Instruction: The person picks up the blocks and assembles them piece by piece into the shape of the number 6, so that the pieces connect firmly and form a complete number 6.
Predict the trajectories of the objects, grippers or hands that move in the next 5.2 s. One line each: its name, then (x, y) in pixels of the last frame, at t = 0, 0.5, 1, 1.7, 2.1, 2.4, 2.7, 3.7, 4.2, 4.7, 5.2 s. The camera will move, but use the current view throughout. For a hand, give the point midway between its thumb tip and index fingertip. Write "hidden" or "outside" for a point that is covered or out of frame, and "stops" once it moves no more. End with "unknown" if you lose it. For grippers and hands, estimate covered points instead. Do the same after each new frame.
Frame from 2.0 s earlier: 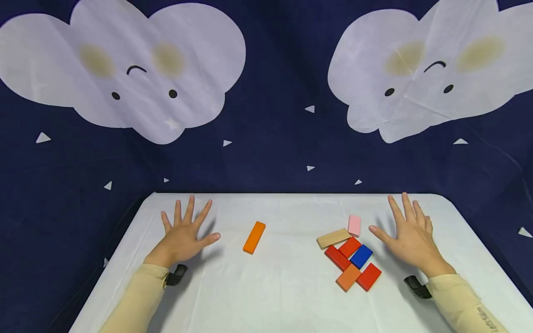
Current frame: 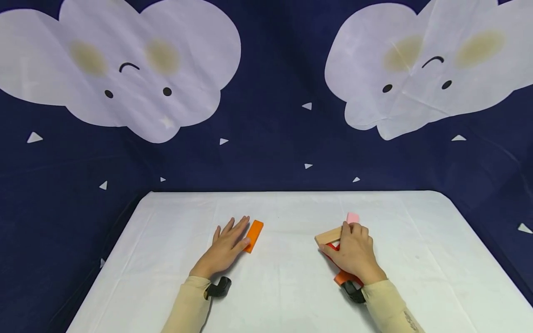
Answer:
natural wooden block: (331, 236) (330, 236) (328, 236) (321, 229) (311, 222) (306, 220) (300, 221) (284, 215) (279, 213) (275, 210) (271, 210)
right hand: (334, 235) (333, 240) (330, 241) (325, 231) (315, 224) (309, 221) (303, 222) (286, 214) (280, 212) (275, 210) (272, 210)

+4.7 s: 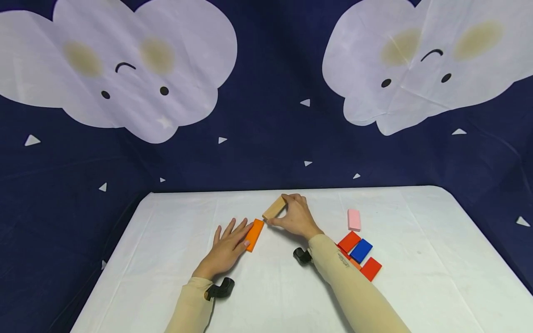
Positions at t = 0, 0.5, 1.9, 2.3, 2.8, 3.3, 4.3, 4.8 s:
right hand: (275, 208) (273, 208) (271, 206) (271, 206) (280, 204) (300, 208) (337, 246) (334, 251)

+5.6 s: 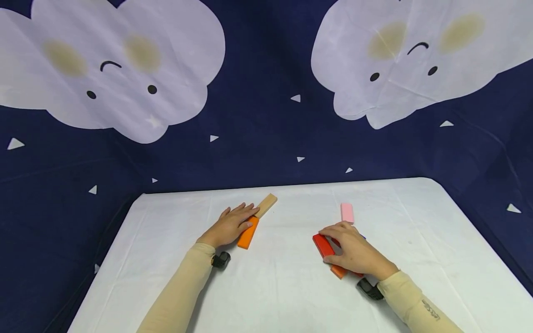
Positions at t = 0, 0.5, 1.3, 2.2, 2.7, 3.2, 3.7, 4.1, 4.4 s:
red rectangular block: (323, 246) (314, 247) (292, 257) (271, 261) (263, 263) (255, 264) (249, 265) stops
right hand: (322, 247) (311, 247) (290, 257) (269, 262) (261, 264) (252, 264) (246, 266) (243, 266) (241, 265)

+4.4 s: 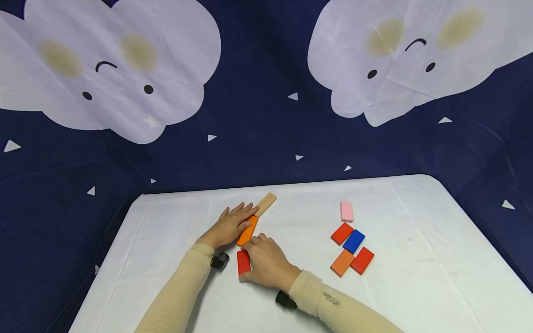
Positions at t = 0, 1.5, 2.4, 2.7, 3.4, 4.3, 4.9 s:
right hand: (241, 264) (244, 263) (281, 244) (294, 240) (331, 230) (342, 234) (341, 234)

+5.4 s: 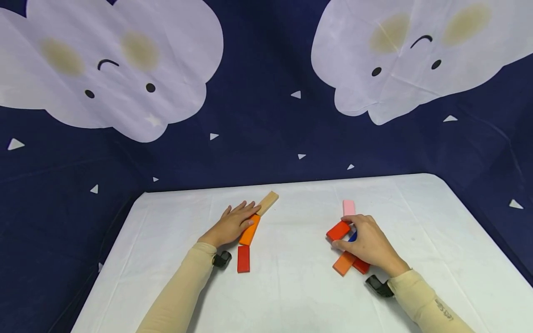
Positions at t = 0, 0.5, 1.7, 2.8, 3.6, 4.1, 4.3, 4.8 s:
red rectangular block: (338, 231) (327, 237) (300, 254) (277, 268) (266, 272) (263, 273) (265, 273) (263, 280)
right hand: (340, 232) (329, 238) (300, 257) (277, 270) (266, 277) (264, 277) (266, 278) (269, 280)

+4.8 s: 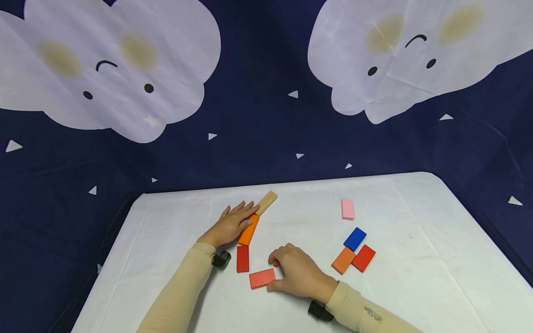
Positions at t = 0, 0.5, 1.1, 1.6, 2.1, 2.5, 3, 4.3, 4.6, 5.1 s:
right hand: (269, 279) (265, 282) (265, 286) (262, 287) (261, 287) (261, 285) (280, 269) (350, 235) (354, 234) (356, 236)

